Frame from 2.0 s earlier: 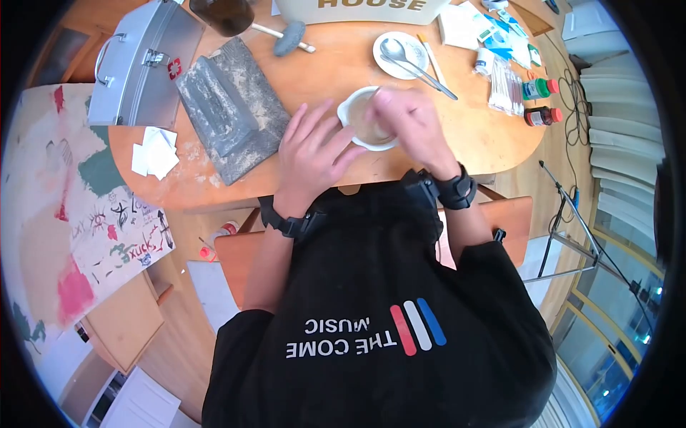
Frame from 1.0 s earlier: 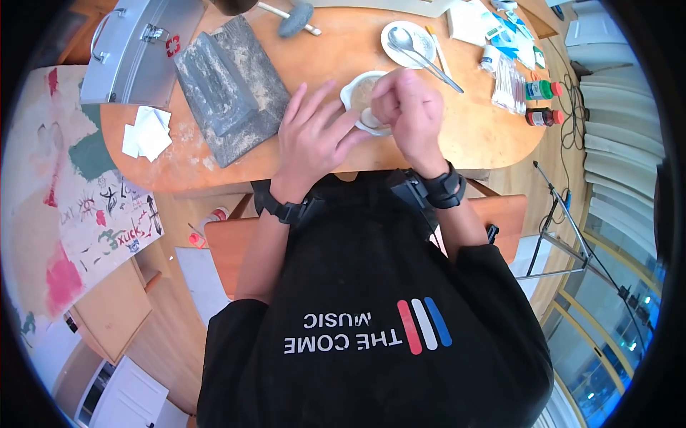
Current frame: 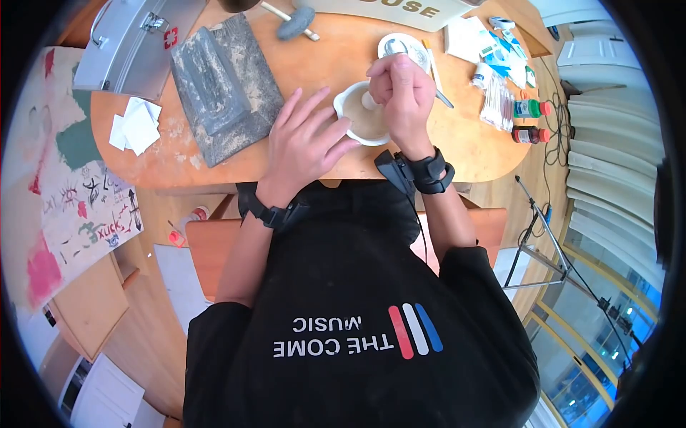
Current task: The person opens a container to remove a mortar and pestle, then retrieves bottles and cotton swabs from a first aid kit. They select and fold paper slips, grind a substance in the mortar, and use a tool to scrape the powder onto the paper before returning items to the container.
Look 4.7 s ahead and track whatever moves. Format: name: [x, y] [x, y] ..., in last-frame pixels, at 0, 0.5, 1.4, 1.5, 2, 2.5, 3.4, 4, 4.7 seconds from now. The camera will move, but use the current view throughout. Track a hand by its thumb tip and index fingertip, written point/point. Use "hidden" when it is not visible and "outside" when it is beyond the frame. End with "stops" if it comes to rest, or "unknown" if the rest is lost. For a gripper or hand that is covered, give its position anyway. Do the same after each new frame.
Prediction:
white ceramic pestle: [372, 98] [364, 108] [380, 104] [359, 105] [389, 110] [380, 117] [356, 107] [372, 125] [376, 101]
right hand: [399, 57]/[368, 76] [395, 70]/[368, 92] [399, 66]/[375, 84] [382, 66]/[358, 89] [396, 74]/[376, 100] [397, 77]/[373, 102] [386, 73]/[353, 96] [389, 83]/[363, 113] [378, 57]/[358, 79]

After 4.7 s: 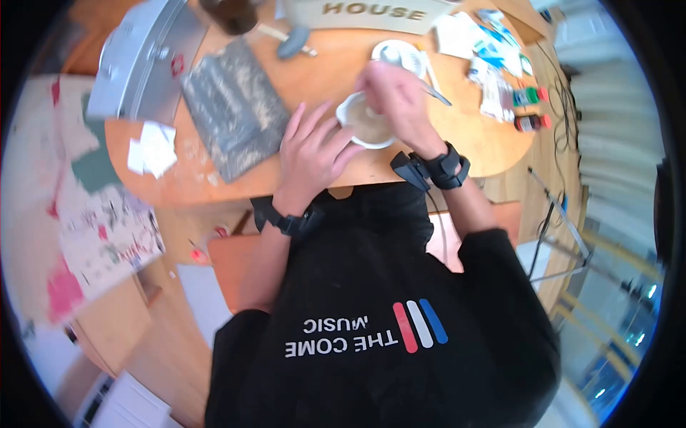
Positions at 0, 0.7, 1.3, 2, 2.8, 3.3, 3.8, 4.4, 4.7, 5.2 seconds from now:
white ceramic pestle: [373, 108] [375, 107] [378, 106] [378, 117] [370, 106] [370, 118] [369, 131] [410, 126] [442, 142] [421, 127]
left hand: [358, 148]/[350, 132] [361, 148]/[360, 132] [360, 148]/[350, 132] [359, 148]/[351, 132] [359, 146]/[353, 130] [356, 145]/[351, 130] [358, 148]/[352, 131] [356, 147]/[349, 130] [360, 149]/[348, 130] [371, 152]/[355, 131]
right hand: [369, 67]/[355, 90] [243, 138]/[267, 115] [393, 60]/[371, 84] [388, 81]/[369, 101] [377, 71]/[361, 92] [386, 82]/[373, 104] [365, 91]/[358, 104] [433, 118]/[429, 114] [453, 155]/[445, 143] [432, 144]/[438, 127]

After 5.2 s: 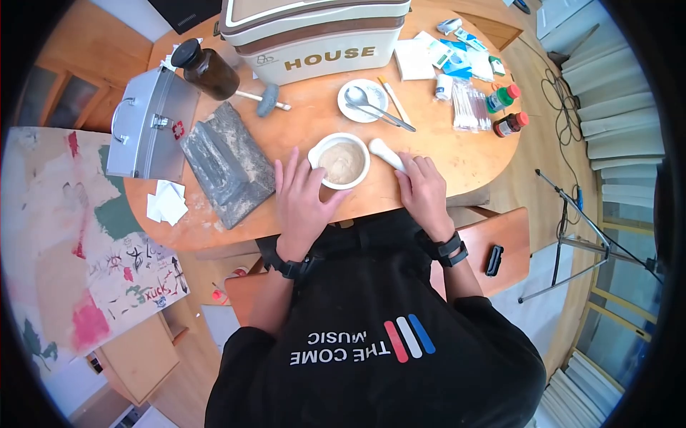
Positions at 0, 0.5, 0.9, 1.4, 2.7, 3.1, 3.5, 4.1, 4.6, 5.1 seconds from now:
white ceramic mortar: [341, 160] [347, 157] [349, 157] [347, 159] [180, 166] [184, 159] [205, 151] [213, 143] [190, 224] [306, 214]
small metal spatula: [371, 112] [371, 112] [371, 112] [371, 111] [194, 143] [190, 136] [206, 130] [218, 128] [218, 142] [190, 155]
left hand: [344, 190]/[324, 174] [357, 187]/[332, 175] [357, 184]/[334, 172] [356, 190]/[332, 179] [186, 190]/[161, 168] [188, 181]/[168, 157] [200, 172]/[186, 146] [204, 172]/[193, 146] [202, 259]/[175, 254] [311, 248]/[285, 238]
right hand: [401, 171]/[402, 155] [394, 167]/[398, 153] [387, 127]/[386, 121] [390, 121]/[389, 117] [204, 136]/[196, 137] [205, 135]/[197, 136] [221, 122]/[212, 125] [232, 121]/[222, 124] [233, 134]/[225, 135] [212, 155]/[200, 157]

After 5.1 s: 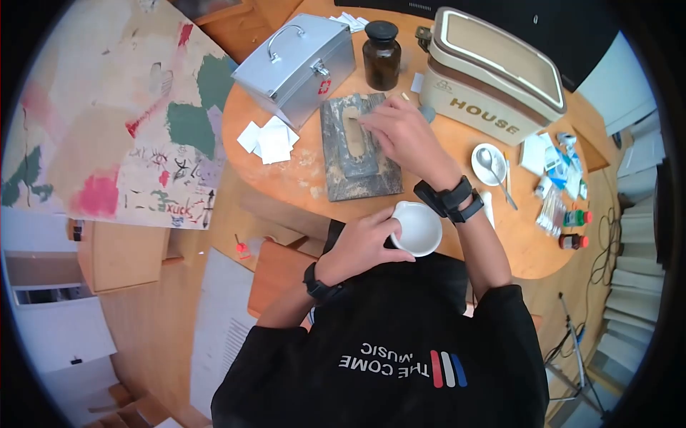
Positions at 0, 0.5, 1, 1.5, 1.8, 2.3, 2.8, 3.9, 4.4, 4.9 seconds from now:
white ceramic mortar: [416, 229] [441, 209] [461, 208] stops
small metal spatula: [356, 119] [419, 166] [469, 212] stops
grey grinding wheel with wooden axle: [426, 112] [426, 112] [426, 112] [414, 111] [411, 111] [357, 141] [348, 132] [348, 124] [355, 143] [351, 128]
left hand: [408, 258]/[392, 238] [438, 238]/[423, 218] [449, 231]/[440, 210] [379, 224]/[367, 215] [360, 204]/[351, 190] [324, 144]/[327, 138] [322, 139]/[322, 141] [321, 130]/[317, 139] [328, 148]/[323, 156] [330, 132]/[324, 140]
right hand: [378, 132]/[367, 127] [474, 174]/[469, 167] [490, 185]/[494, 180] [421, 124]/[427, 122] [420, 129]/[427, 132] [378, 140]/[381, 138] [370, 127]/[376, 127] [367, 125]/[373, 124] [377, 146]/[387, 143] [373, 124]/[381, 122]

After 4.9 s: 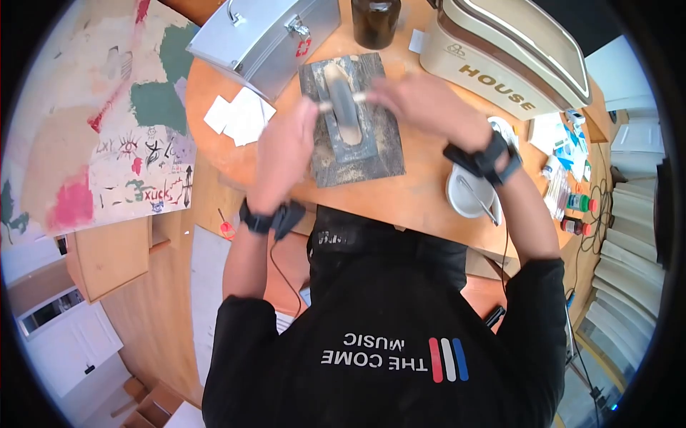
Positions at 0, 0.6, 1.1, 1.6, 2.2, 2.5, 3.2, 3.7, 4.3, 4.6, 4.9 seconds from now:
grey grinding wheel with wooden axle: [343, 103] [338, 91] [349, 118] [342, 92] [347, 103] [334, 80] [337, 92] [336, 82] [355, 130] [344, 92] [335, 87]
left hand: [315, 108]/[307, 117] [311, 94]/[304, 105] [319, 115]/[311, 124] [316, 96]/[305, 106] [329, 106]/[320, 116] [316, 85]/[309, 99] [315, 98]/[308, 109] [313, 88]/[301, 101] [329, 132]/[317, 141] [327, 105]/[315, 114] [314, 92]/[304, 104]
right hand: [370, 96]/[378, 91] [365, 88]/[374, 84] [380, 116]/[390, 110] [368, 91]/[379, 82] [390, 103]/[393, 101] [378, 73]/[382, 71] [376, 88]/[376, 83] [373, 74]/[376, 70] [397, 124]/[399, 117] [384, 93]/[385, 88] [374, 77]/[376, 74]

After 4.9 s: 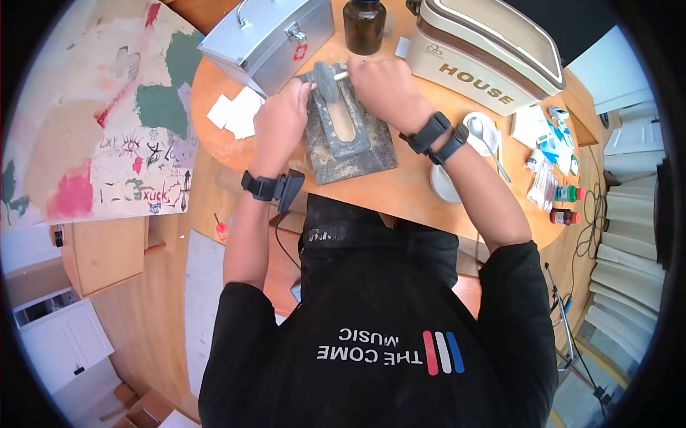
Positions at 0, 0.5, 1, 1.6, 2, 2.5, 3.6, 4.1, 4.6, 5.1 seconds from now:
grey grinding wheel with wooden axle: [326, 82] [333, 79] [333, 88] [323, 77] [330, 79] [340, 110] [334, 89] [348, 120] [337, 100] [330, 78]
left hand: [308, 86]/[299, 98] [307, 86]/[295, 100] [310, 96]/[303, 105] [300, 81]/[291, 92] [310, 85]/[298, 95] [318, 119]/[308, 128] [314, 98]/[302, 109] [323, 123]/[311, 132] [318, 111]/[308, 122] [314, 87]/[302, 102]
right hand: [361, 75]/[363, 72] [369, 76]/[370, 72] [364, 83]/[366, 81] [357, 74]/[358, 67] [366, 76]/[365, 70] [371, 105]/[375, 102] [362, 90]/[367, 87] [375, 106]/[378, 105] [370, 101]/[373, 97] [358, 76]/[360, 71]

